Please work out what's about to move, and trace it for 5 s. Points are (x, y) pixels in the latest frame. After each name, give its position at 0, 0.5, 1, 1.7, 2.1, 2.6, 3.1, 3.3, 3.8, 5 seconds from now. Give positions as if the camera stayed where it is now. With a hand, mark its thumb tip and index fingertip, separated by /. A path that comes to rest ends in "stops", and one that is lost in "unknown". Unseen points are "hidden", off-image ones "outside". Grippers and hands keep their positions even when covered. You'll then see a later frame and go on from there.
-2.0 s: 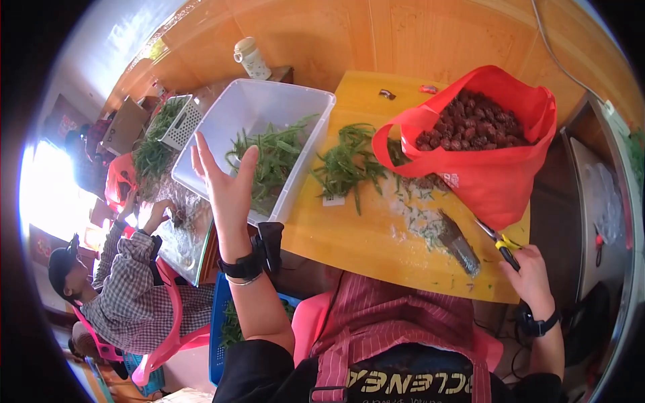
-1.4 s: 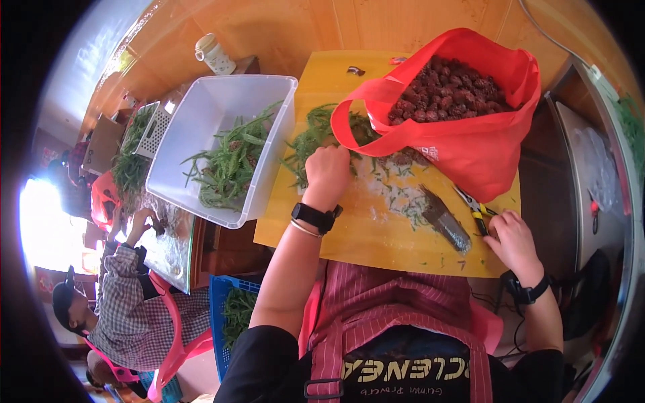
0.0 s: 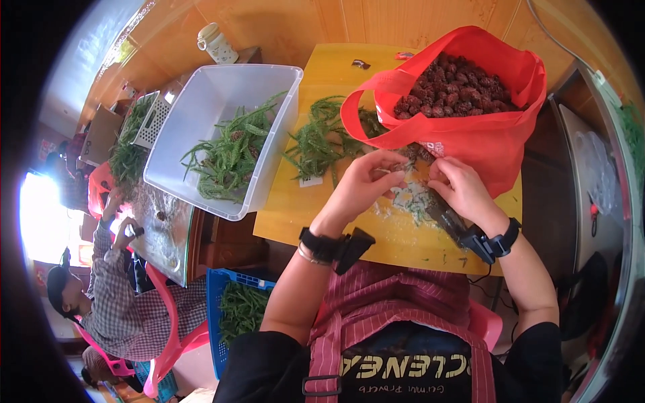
small brown pine cone: (397, 171) (422, 194) (437, 215) (445, 224) (446, 236) (442, 236) (442, 248) (440, 247) (439, 259) (441, 260)
thin wire piece: hidden hidden (462, 219) (465, 220) (463, 227) (459, 230) (455, 237) hidden hidden hidden
left hand: (401, 178)/(403, 163) (421, 207)/(425, 178) (442, 237)/(437, 199) (431, 229)/(450, 210) (428, 235)/(453, 220) (429, 235)/(437, 220) (429, 239)/(439, 233) (432, 237)/(439, 236) (433, 248)/(438, 247) (434, 257)/(440, 250)
right hand: (435, 179)/(440, 173) (503, 185)/(512, 178) (472, 220)/(482, 213) (470, 223)/(483, 221) (469, 225)/(480, 218) (460, 232)/(474, 230) (458, 236)/(471, 230) (454, 246)/(465, 243) (458, 265)/(450, 220) (457, 247)/(454, 242)

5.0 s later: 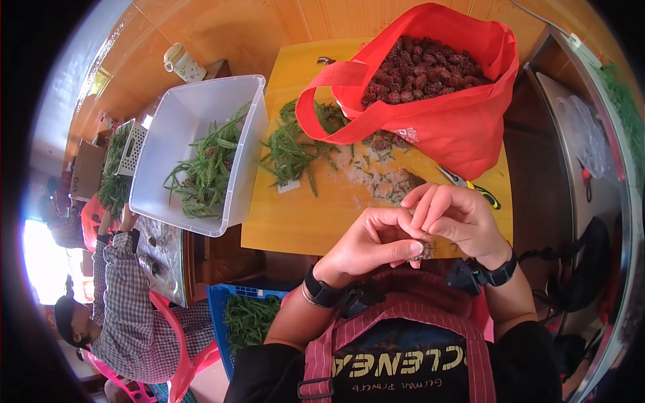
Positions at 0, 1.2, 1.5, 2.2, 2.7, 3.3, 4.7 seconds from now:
small brown pine cone: (422, 250) (427, 244) (432, 248) (435, 252) (430, 256) (433, 252) (415, 222)
left hand: (415, 248)/(420, 239) (424, 244)/(425, 235) (428, 248)/(431, 238) (429, 252)/(433, 245) (423, 257)/(424, 247) (426, 252)/(433, 241) (408, 225)/(413, 209)
right hand: (435, 235)/(434, 229) (435, 246)/(436, 233) (446, 249)/(444, 236) (455, 233)/(452, 231) (460, 244)/(450, 232) (444, 262)/(447, 245) (478, 214)/(481, 204)

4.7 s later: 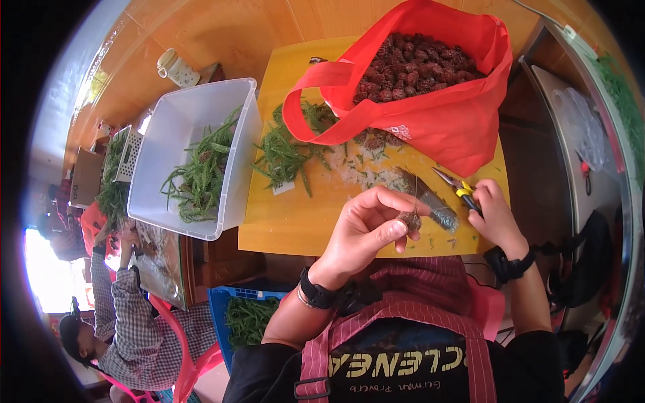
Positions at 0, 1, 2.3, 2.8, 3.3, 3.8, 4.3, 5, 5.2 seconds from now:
yellow and black pliers: (464, 192) (465, 226) (464, 219) (462, 219) (478, 201) (466, 193) (476, 199) stops
small brown pine cone: (408, 222) (407, 213) (407, 194) (408, 193) (384, 184) (398, 209) (403, 201) (432, 199) (435, 192)
green artificial pine sprig: hidden hidden hidden hidden hidden hidden hidden (330, 155) (388, 172)
thin wire piece: (415, 193) (413, 189) hidden hidden (387, 164) (415, 195) hidden hidden hidden
left hand: (401, 225)/(406, 208) (402, 215)/(403, 203) (405, 198)/(404, 190) (409, 201)/(403, 189) (382, 188)/(381, 163) (398, 206)/(403, 190) (362, 177)/(350, 162) (320, 173)/(316, 160) (360, 188)/(372, 182)
right hand: (476, 211)/(479, 200) (469, 251)/(475, 243) (464, 239)/(483, 239) (462, 241)/(477, 238) (485, 227)/(494, 225) (482, 221)/(485, 207) (420, 185)/(400, 184) (431, 188)/(412, 189) (419, 191)/(412, 167)

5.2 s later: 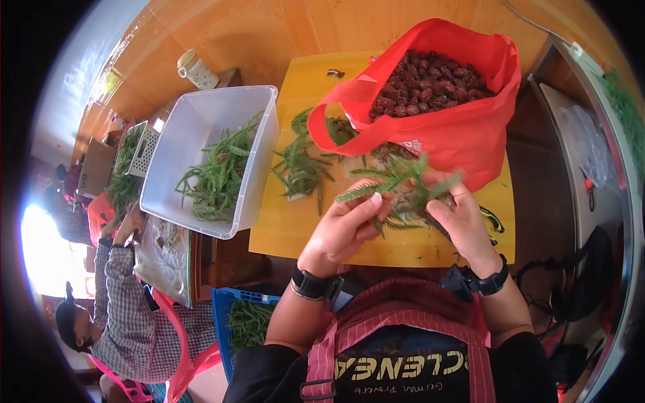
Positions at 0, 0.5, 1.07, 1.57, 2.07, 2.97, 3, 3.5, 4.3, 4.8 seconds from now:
small brown pine cone: (443, 205) (461, 214) (464, 218) (467, 221) (461, 220) (465, 198) (461, 197) (464, 177) hidden hidden
green artificial pine sprig: (401, 183) (423, 212) (425, 207) (430, 214) (428, 228) (420, 204) (421, 205) (410, 202) (407, 202) (414, 203)
left hand: (374, 197)/(386, 192) (426, 230)/(411, 190) (422, 227)/(418, 214) (427, 233)/(405, 170) (422, 219)/(425, 205) (422, 204)/(419, 195) (420, 203)/(415, 195) (404, 194)/(398, 186) (394, 198)/(389, 191) (401, 198)/(396, 192)
right hand: (429, 203)/(423, 180) (440, 218)/(439, 200) (439, 217)/(457, 204) (447, 221)/(446, 202) (442, 222)/(439, 212) (445, 193)/(443, 186) (441, 193)/(439, 186) (442, 170)/(438, 166) (624, 180)/(617, 199) (642, 230)/(635, 236)

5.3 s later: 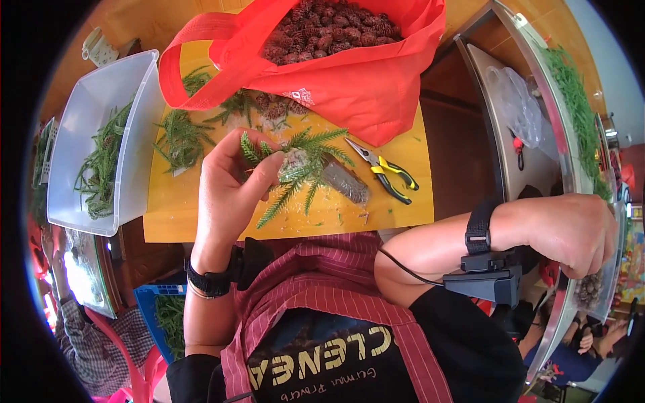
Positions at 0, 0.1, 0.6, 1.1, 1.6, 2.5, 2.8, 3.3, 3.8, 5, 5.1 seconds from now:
small brown pine cone: hidden hidden hidden hidden hidden (283, 215) (283, 212) (284, 213) (277, 210) (305, 169) (310, 165)
green artificial pine sprig: (298, 161) (297, 161) (287, 161) (284, 172) (290, 178) (283, 94) (287, 82) (296, 78) (301, 70) (242, 123) (244, 134)
left hand: (278, 157)/(272, 150) (276, 159)/(270, 151) (262, 160)/(257, 153) (267, 169)/(261, 164) (275, 179)/(267, 175) (267, 95)/(263, 92) (252, 81)/(258, 76) (254, 77)/(256, 76) (250, 77)/(255, 76) (224, 129)/(220, 126) (227, 141)/(225, 138)
right hand: (609, 230)/(595, 244) (609, 227)/(593, 244) (346, 30)/(349, 47) (339, 37)/(344, 52) (329, 51)/(338, 64) (259, 252)/(257, 216) (255, 243)/(258, 216) (256, 243)/(262, 217) (242, 242)/(273, 220) (259, 170)/(278, 171) (262, 168)/(284, 162)

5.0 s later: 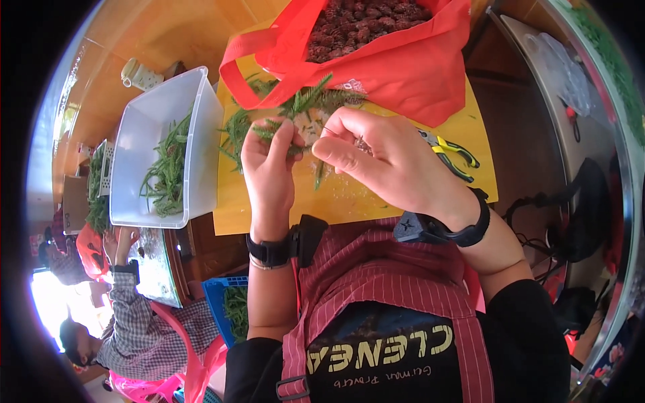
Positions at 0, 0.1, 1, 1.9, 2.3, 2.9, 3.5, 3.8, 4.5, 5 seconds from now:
small brown pine cone: (363, 147) (366, 143) (398, 152) (366, 161) (366, 157) (357, 159) (359, 157) (361, 157) (349, 159) (349, 162)
green artificial pine sprig: (301, 116) (304, 126) (341, 159) (347, 151) (342, 149) (338, 153) (342, 147) (343, 149) (340, 148) (333, 167)
left hand: (285, 123)/(281, 121) (290, 133)/(287, 131) (325, 165)/(321, 149) (351, 181)/(333, 175) (349, 178)/(330, 170) (326, 166)/(327, 154) (340, 166)/(331, 163) (341, 168)/(332, 166) (355, 178)/(330, 162) (356, 183)/(338, 170)
right hand: (319, 149)/(339, 153) (322, 147)/(344, 144) (402, 160)/(374, 150) (364, 182)/(369, 135) (357, 177)/(348, 131) (354, 173)/(350, 129) (357, 174)/(356, 131) (359, 174)/(356, 128) (364, 174)/(356, 122) (371, 162)/(362, 142)

